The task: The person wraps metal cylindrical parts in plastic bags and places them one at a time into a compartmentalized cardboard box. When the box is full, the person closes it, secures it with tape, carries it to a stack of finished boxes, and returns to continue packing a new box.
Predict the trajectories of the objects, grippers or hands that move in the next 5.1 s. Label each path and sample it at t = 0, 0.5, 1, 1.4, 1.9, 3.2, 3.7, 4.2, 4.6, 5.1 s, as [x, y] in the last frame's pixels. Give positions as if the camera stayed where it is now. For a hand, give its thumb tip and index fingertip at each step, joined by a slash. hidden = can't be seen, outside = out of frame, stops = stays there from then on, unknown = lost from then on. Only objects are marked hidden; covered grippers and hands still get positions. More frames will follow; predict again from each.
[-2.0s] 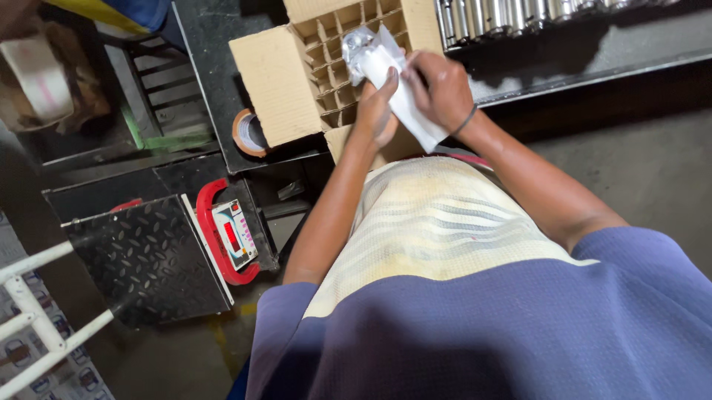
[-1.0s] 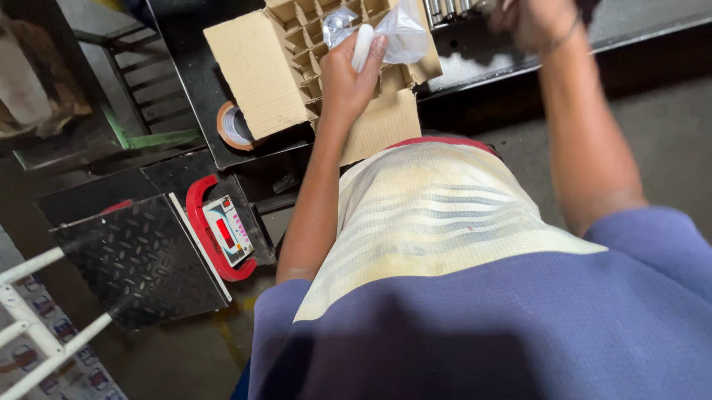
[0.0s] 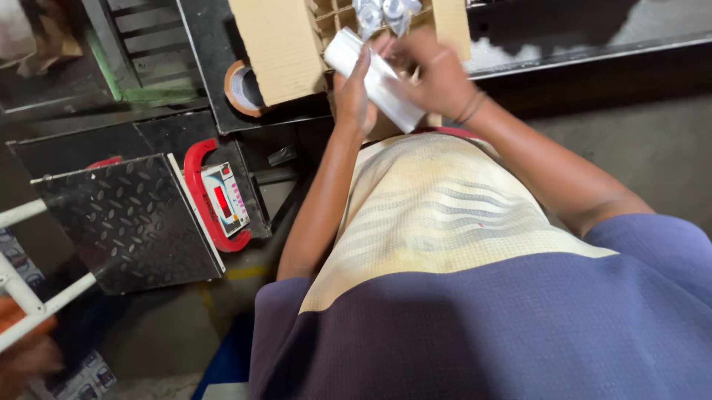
bundle of white plastic bags: [375, 80] [403, 67] [414, 36] [426, 72] [331, 78] [358, 89] [397, 56] [408, 41] [427, 79] [377, 107]
clear plastic bag: hidden [441, 73] [452, 35] [454, 49] [408, 45] stops
steel cylinder: hidden hidden hidden [465, 58] [407, 44] stops
clear plastic bag: hidden hidden hidden hidden hidden hidden [435, 94] [448, 45] [449, 53] [410, 63]
steel cylinder: hidden hidden hidden hidden hidden hidden hidden hidden [468, 53] [415, 68]
left hand: [372, 56]/[376, 42] [432, 49]/[419, 44] [434, 35]/[428, 41] [439, 34]/[447, 39] [346, 75]/[338, 81] [357, 55]/[361, 49] [420, 55]/[409, 51] [428, 37]/[424, 40] [447, 57]/[455, 45] [395, 83]/[387, 54]
right hand: [405, 51]/[411, 38] [461, 51]/[472, 22] [545, 18]/[541, 33] [471, 54]/[458, 37] [432, 25]/[428, 20] [394, 70]/[400, 53] [452, 76]/[456, 39] outside/[550, 9] [467, 66]/[464, 43] [417, 90]/[415, 52]

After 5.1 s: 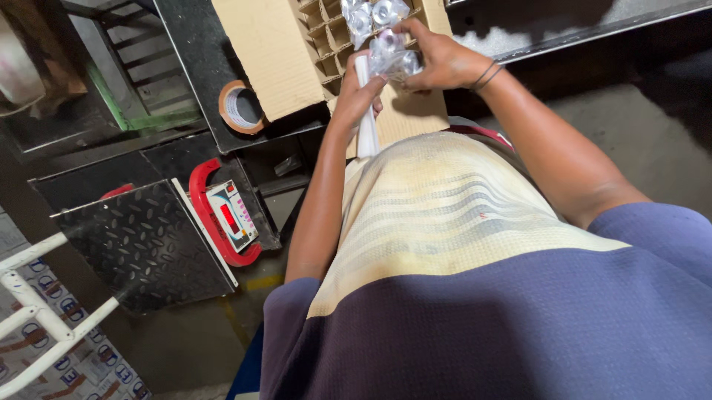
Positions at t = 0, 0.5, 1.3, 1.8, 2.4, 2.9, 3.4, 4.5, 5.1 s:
bundle of white plastic bags: [365, 106] [362, 108] [356, 91] [364, 45] [387, 43] [350, 103] [347, 96] [349, 33] [333, 98]
steel cylinder: [397, 62] [386, 44] hidden hidden hidden [393, 66] stops
clear plastic bag: hidden hidden [402, 66] [403, 46] [403, 24] hidden hidden hidden hidden
clear plastic bag: hidden hidden hidden hidden hidden hidden hidden [378, 20] [374, 71]
steel cylinder: hidden hidden hidden hidden hidden hidden hidden [439, 8] [381, 67]
left hand: [381, 79]/[369, 52] [376, 91]/[365, 54] [370, 53]/[367, 35] [384, 46]/[374, 56] [409, 42]/[410, 39] [339, 59]/[345, 70] [350, 64]/[355, 58] [367, 18]/[369, 28] [322, 55]/[337, 62]
right hand: [403, 84]/[397, 46] [386, 75]/[388, 39] [402, 49]/[408, 56] unknown

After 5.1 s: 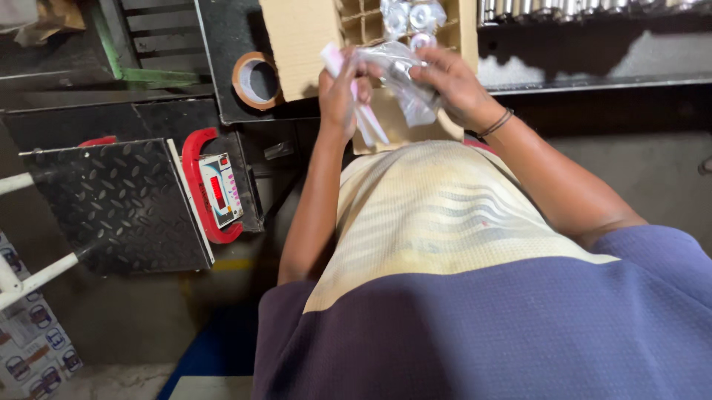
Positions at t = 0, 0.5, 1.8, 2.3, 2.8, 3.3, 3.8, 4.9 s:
bundle of white plastic bags: [354, 93] [349, 115] [380, 48] [348, 99] [346, 106] [401, 59] [389, 52] [347, 108]
clear plastic bag: [398, 76] hidden hidden hidden hidden [378, 15] stops
steel cylinder: [409, 73] hidden hidden hidden hidden [378, 15] stops
clear plastic bag: hidden hidden [407, 35] [383, 30] [368, 26] [375, 44] stops
steel cylinder: hidden hidden [478, 26] [402, 34] [368, 26] [375, 44] stops
clear plastic bag: hidden hidden hidden hidden hidden [415, 87] [418, 47] [374, 27]
steel cylinder: hidden hidden hidden hidden hidden hidden [509, 37] [374, 27]
left hand: [353, 49]/[365, 59] [347, 85]/[351, 80] [400, 45]/[401, 45] [343, 55]/[349, 68] [352, 73]/[358, 67] [418, 58]/[404, 44] [407, 50]/[402, 52] [357, 78]/[361, 72]
right hand: [416, 57]/[407, 41] [379, 38]/[381, 29] [508, 25]/[498, 32] [388, 52]/[390, 29] [353, 58]/[359, 37] [436, 74]/[436, 48] [518, 30]/[509, 36] [365, 49]/[379, 45]

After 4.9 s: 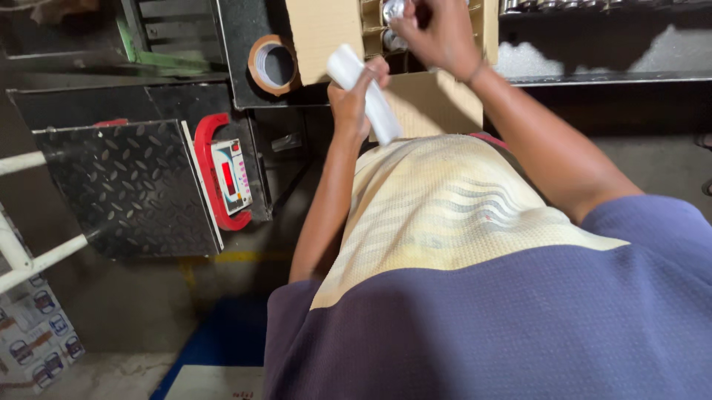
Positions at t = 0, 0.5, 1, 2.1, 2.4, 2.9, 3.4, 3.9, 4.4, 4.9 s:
bundle of white plastic bags: [364, 94] [432, 36] [397, 29] [343, 81] [369, 104] [354, 97] [400, 67] [416, 33] [415, 26] [358, 91]
clear plastic bag: [395, 10] outside hidden hidden hidden hidden hidden hidden hidden hidden
steel cylinder: [395, 10] outside hidden hidden hidden hidden hidden hidden hidden hidden
clear plastic bag: hidden [453, 40] [435, 31] [396, 36] [404, 66] [392, 65] hidden hidden hidden hidden
steel cylinder: hidden hidden hidden [435, 40] [410, 65] [392, 65] hidden hidden hidden hidden
clear plastic bag: hidden hidden hidden hidden hidden hidden hidden [460, 49] [458, 13] [400, 57]
left hand: [375, 63]/[379, 58] [444, 46]/[432, 34] [417, 31]/[412, 43] [347, 32]/[363, 51] [385, 78]/[374, 46] [380, 67]/[368, 49] [395, 34]/[397, 21] [446, 35]/[433, 37] [439, 20]/[433, 28] [355, 51]/[360, 53]
right hand: [387, 31]/[401, 27] [459, 67]/[457, 31] outside/[524, 9] [425, 64]/[422, 23] [416, 86]/[414, 37] [390, 70]/[403, 56] [425, 38]/[431, 24] [482, 34]/[488, 6] unknown

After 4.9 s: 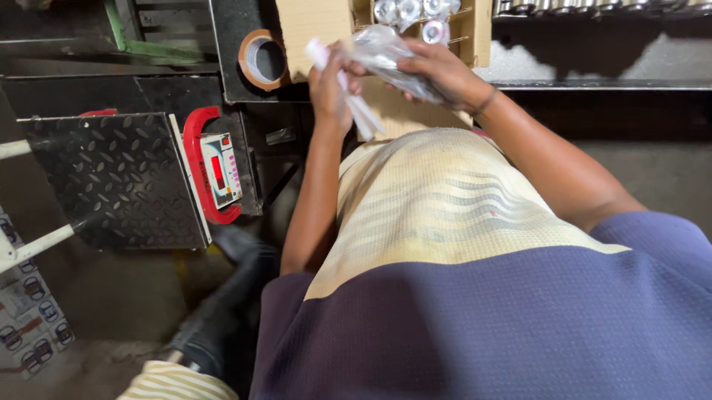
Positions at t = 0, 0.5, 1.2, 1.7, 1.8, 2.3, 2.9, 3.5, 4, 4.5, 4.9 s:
bundle of white plastic bags: [344, 89] [341, 107] [423, 53] [428, 31] [432, 29] [350, 76] [379, 77] [424, 37] [423, 30] [369, 64] [351, 100]
clear plastic bag: [384, 58] [371, 67] [364, 68] [364, 68] [364, 68] hidden hidden hidden hidden hidden hidden
steel cylinder: [403, 73] [371, 67] [364, 68] [364, 68] [364, 68] hidden hidden hidden hidden hidden hidden
clear plastic bag: hidden hidden [448, 84] [465, 44] [468, 38] [403, 47] hidden hidden hidden hidden hidden
steel cylinder: hidden hidden hidden hidden [527, 49] [426, 57] hidden hidden hidden hidden hidden
clear plastic bag: hidden hidden hidden hidden hidden hidden hidden [458, 40] [447, 26] [411, 47] outside
steel cylinder: hidden hidden hidden hidden hidden hidden hidden hidden outside [423, 59] outside
left hand: [341, 49]/[346, 51] [343, 80]/[351, 73] [441, 54]/[445, 34] [446, 31]/[449, 41] [454, 33]/[450, 43] [350, 33]/[355, 48] [386, 53]/[390, 44] [434, 48]/[428, 56] [442, 28]/[429, 34] [375, 22]/[384, 23] [351, 59]/[354, 53]
right hand: [398, 65]/[386, 59] [361, 64]/[360, 42] [462, 74]/[469, 37] [564, 61]/[568, 65] [538, 60]/[534, 68] [416, 76]/[416, 51] [398, 60]/[404, 46] [490, 55]/[509, 36] [570, 23]/[560, 26] [431, 51]/[426, 31] [399, 34]/[396, 22]

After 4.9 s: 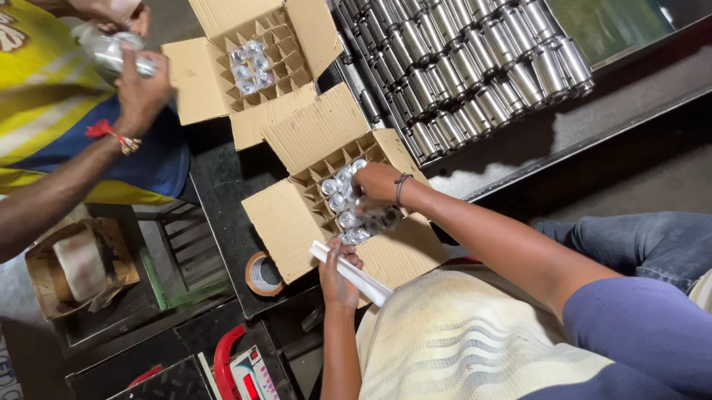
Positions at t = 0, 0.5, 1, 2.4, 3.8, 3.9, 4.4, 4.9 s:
bundle of white plastic bags: [350, 273] [379, 240] [362, 211] [335, 289] [351, 209] [354, 211] [335, 272] [347, 268]
clear plastic bag: hidden hidden [385, 205] [318, 219] hidden hidden hidden hidden
clear plastic bag: hidden hidden hidden hidden [365, 199] [362, 197] [316, 208] [322, 204]
steel cylinder: hidden hidden hidden hidden [443, 160] [409, 192] [332, 199] [322, 204]
left hand: [337, 242]/[338, 236] [353, 217]/[354, 206] [378, 208]/[377, 210] [316, 264]/[321, 264] [361, 198]/[350, 196] [367, 201]/[369, 207] [306, 247]/[318, 250] [342, 242]/[340, 237]
right hand: [367, 207]/[361, 199] [372, 209]/[375, 205] [431, 186]/[441, 149] [318, 242]/[315, 225] [453, 159]/[447, 160] [429, 183]/[422, 188] [331, 211]/[325, 202] [313, 221]/[316, 203]

